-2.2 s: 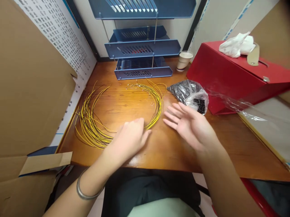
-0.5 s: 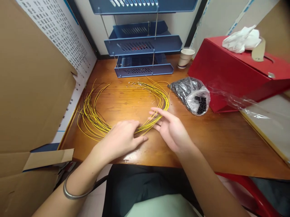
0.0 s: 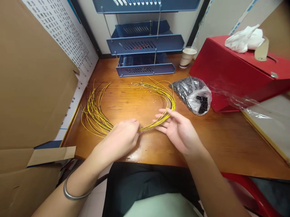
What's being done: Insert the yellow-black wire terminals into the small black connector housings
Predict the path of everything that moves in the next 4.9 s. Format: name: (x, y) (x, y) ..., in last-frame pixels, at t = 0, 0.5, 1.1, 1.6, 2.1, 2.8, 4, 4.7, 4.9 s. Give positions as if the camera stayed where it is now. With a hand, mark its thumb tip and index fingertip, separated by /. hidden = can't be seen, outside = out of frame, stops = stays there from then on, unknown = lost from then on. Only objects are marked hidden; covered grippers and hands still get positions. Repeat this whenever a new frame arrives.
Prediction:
bundle of yellow and black wires: (127, 130) (131, 128) (148, 145) (149, 130) (145, 116) (123, 112) (104, 113) (111, 118) (109, 117)
left hand: (138, 129)/(137, 134) (144, 130)/(139, 128) (120, 94)/(120, 98) unknown
right hand: (165, 109)/(160, 110) (156, 106)/(155, 107) (168, 115)/(167, 133) (188, 123)/(188, 137) (195, 113)/(194, 131) (161, 89)/(167, 101) (171, 90)/(170, 94) (166, 93)/(166, 99) (164, 95)/(165, 100)

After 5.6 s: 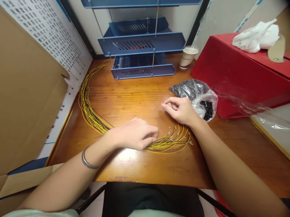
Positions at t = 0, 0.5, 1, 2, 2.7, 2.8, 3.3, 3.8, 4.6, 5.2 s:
single yellow-black wire pair: hidden (158, 131) (157, 127) (160, 125) (163, 122) (162, 122) (159, 122) (141, 127) (151, 133) (149, 131)
left hand: (154, 140)/(150, 142) (161, 126)/(155, 130) (163, 125)/(155, 132) (164, 131)/(149, 139) (164, 129)/(149, 137) (164, 129)/(149, 137) (159, 121)/(146, 132) (117, 98)/(110, 103) (153, 144)/(151, 143) (152, 144)/(148, 143)
right hand: (162, 106)/(164, 110) (158, 139)/(167, 134) (153, 137)/(156, 142) (159, 115)/(170, 120) (183, 88)/(172, 105) (175, 93)/(168, 108) (164, 100)/(163, 120) (163, 103)/(170, 126) (157, 111)/(158, 123) (151, 114)/(152, 117)

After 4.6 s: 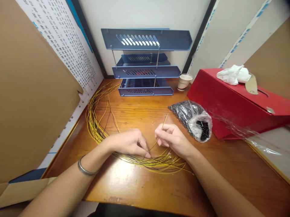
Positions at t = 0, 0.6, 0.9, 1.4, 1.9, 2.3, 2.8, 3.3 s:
single yellow-black wire pair: (150, 149) (149, 147) (149, 146) (149, 144) (152, 139) (152, 143) (153, 141) (159, 138)
left hand: (151, 161)/(150, 161) (151, 161)/(147, 160) (152, 159)/(144, 163) (153, 159)/(144, 161) (153, 157)/(139, 159) (154, 157)/(143, 162) stops
right hand: (156, 128)/(157, 139) (151, 131)/(151, 133) (151, 128)/(152, 133) (150, 133)/(151, 137) (146, 138)/(148, 147) (150, 138)/(152, 140) (147, 144)/(147, 145) (150, 143)/(150, 140)

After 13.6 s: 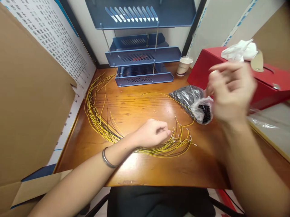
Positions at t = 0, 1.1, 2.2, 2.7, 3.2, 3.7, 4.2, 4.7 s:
single yellow-black wire pair: (188, 125) (168, 114) (169, 112) (171, 110) (172, 110) (171, 110) (173, 108) (175, 109)
left hand: (170, 132)/(161, 138) (168, 122)/(158, 132) stops
right hand: (203, 80)/(199, 80) (170, 112)/(162, 108) (171, 110)/(163, 107) (171, 109)/(165, 105) (173, 109)/(165, 106) (173, 109)/(165, 105) (173, 108)/(166, 103) (176, 107)/(168, 102)

